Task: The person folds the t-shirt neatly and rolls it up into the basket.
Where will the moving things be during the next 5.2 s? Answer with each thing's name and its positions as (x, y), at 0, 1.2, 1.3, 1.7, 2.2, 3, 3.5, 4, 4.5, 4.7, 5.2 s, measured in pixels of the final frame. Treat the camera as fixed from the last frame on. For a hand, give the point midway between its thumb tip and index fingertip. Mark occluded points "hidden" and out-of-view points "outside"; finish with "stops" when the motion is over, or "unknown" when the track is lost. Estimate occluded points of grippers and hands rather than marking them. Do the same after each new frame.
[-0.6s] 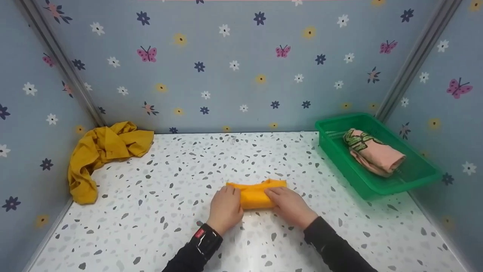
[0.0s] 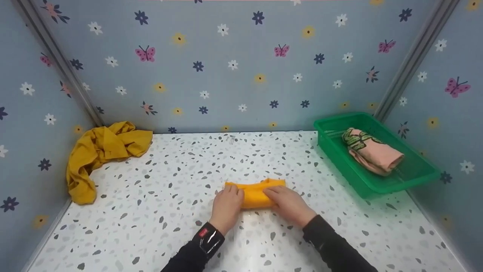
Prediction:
bright orange t-shirt: (255, 195) (255, 207) (255, 207) (254, 206) (253, 202) (254, 201) (256, 201) (256, 201) (256, 201) (256, 202) (260, 203)
left hand: (233, 193) (230, 207) (230, 207) (233, 202) (231, 194) stops
right hand: (261, 194) (264, 204) (264, 204) (263, 200) (261, 192) (255, 194) (249, 199) (248, 198) (250, 199) (250, 199) (254, 200)

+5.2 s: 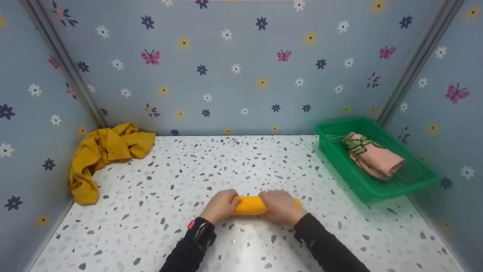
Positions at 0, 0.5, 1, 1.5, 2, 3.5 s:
bright orange t-shirt: (261, 206) (289, 204) (320, 187) (346, 160) (356, 147) (352, 162)
left hand: (235, 196) (233, 194) (221, 202) (232, 205) (248, 205) (255, 198)
right hand: (255, 203) (279, 202) (311, 186) (337, 161) (348, 147) (348, 161)

